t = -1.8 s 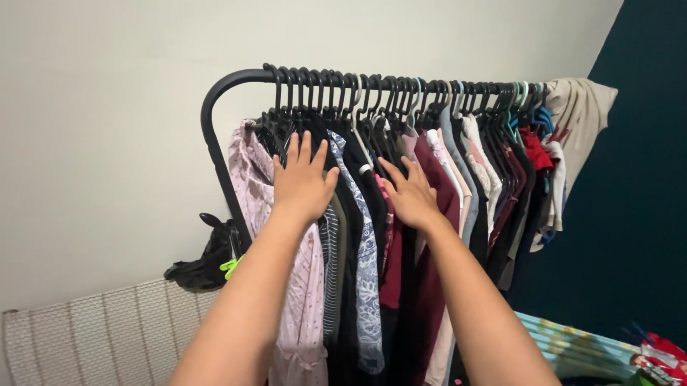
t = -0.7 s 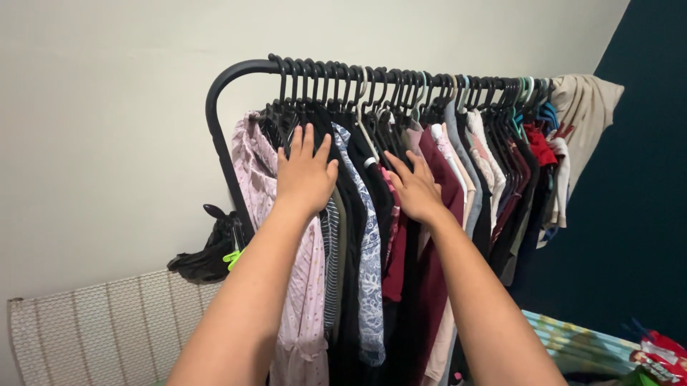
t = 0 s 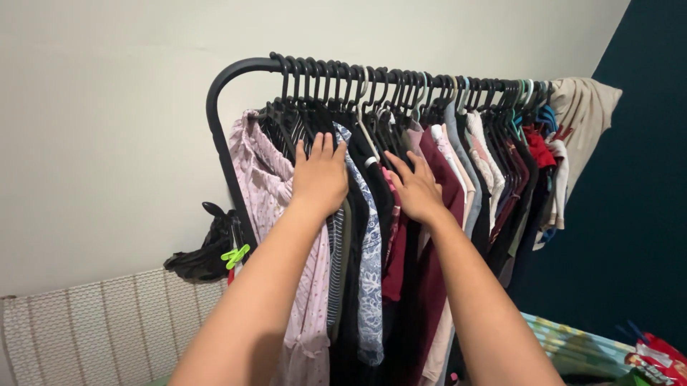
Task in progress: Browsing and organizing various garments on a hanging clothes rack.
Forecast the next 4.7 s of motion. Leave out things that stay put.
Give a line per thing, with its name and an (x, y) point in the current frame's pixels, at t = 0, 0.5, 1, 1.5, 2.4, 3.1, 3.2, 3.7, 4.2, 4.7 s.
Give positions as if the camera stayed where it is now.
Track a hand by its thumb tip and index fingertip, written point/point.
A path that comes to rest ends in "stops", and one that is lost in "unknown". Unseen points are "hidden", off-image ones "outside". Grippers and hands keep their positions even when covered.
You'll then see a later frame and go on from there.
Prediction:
pale pink floral garment: (294, 247) (293, 244) (293, 244) (293, 244) (265, 266) (280, 263) (281, 265) (281, 261) (258, 268) (277, 262)
dark striped shirt: (336, 247) (336, 246) (336, 246) (336, 246) (307, 235) (323, 250) (323, 251) (322, 251) (286, 261) (315, 256)
olive green garment: (347, 241) (347, 241) (347, 241) (347, 241) (347, 241) (347, 241) (347, 241) (334, 240) (297, 262) (327, 251)
left hand: (340, 167)/(340, 138) (364, 175)/(350, 145) (363, 175)/(350, 147) (362, 174)/(349, 146) (283, 171)/(275, 158) (322, 181)/(302, 150) (321, 183)/(302, 151) (320, 183)/(320, 148) (298, 187)/(293, 171) (327, 184)/(334, 157)
right hand: (389, 173)/(388, 153) (390, 174)/(389, 153) (390, 173)/(389, 153) (389, 172)/(388, 151) (352, 194)/(353, 172) (354, 197)/(354, 171) (354, 199)/(354, 173) (354, 192)/(358, 181) (363, 194)/(365, 178) (358, 202)/(362, 184)

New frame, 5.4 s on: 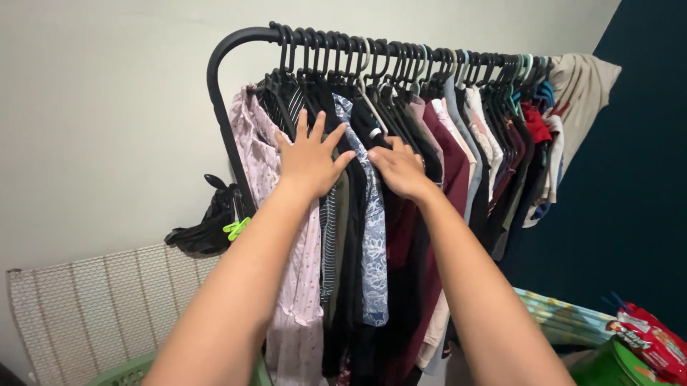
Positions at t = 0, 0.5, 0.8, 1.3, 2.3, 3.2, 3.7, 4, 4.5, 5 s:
pale pink floral garment: (290, 227) (290, 227) (295, 224) (300, 223) (312, 214) (303, 200) (303, 200) (298, 256) (282, 256) (221, 303)
dark striped shirt: (327, 223) (327, 223) (336, 224) (341, 226) (360, 229) (344, 232) stops
olive green garment: (340, 214) (340, 214) (344, 219) (349, 221) (371, 229) (358, 212) stops
blue and white patterned shirt: (374, 217) (374, 217) (370, 217) (368, 217) (386, 224) (386, 213) stops
black top on white hanger: (385, 163) (386, 164) (382, 169) (382, 174) (405, 176) (400, 162) stops
left hand: (353, 155)/(343, 124) (349, 157)/(361, 139) (369, 152)/(354, 137) (366, 157)/(370, 132) (389, 155)/(383, 137) (393, 151)/(386, 127) (366, 171)/(346, 133) (343, 189)/(337, 146) (298, 292)/(308, 253) outside/(176, 384)
right hand: (372, 155)/(369, 153) (370, 157)/(377, 126) (373, 156)/(379, 134) (369, 165)/(373, 137) (403, 180)/(407, 159) (433, 178)/(442, 143) (438, 162)/(450, 133) (420, 166)/(441, 132) (352, 218)/(384, 180) (271, 347)/(304, 292)

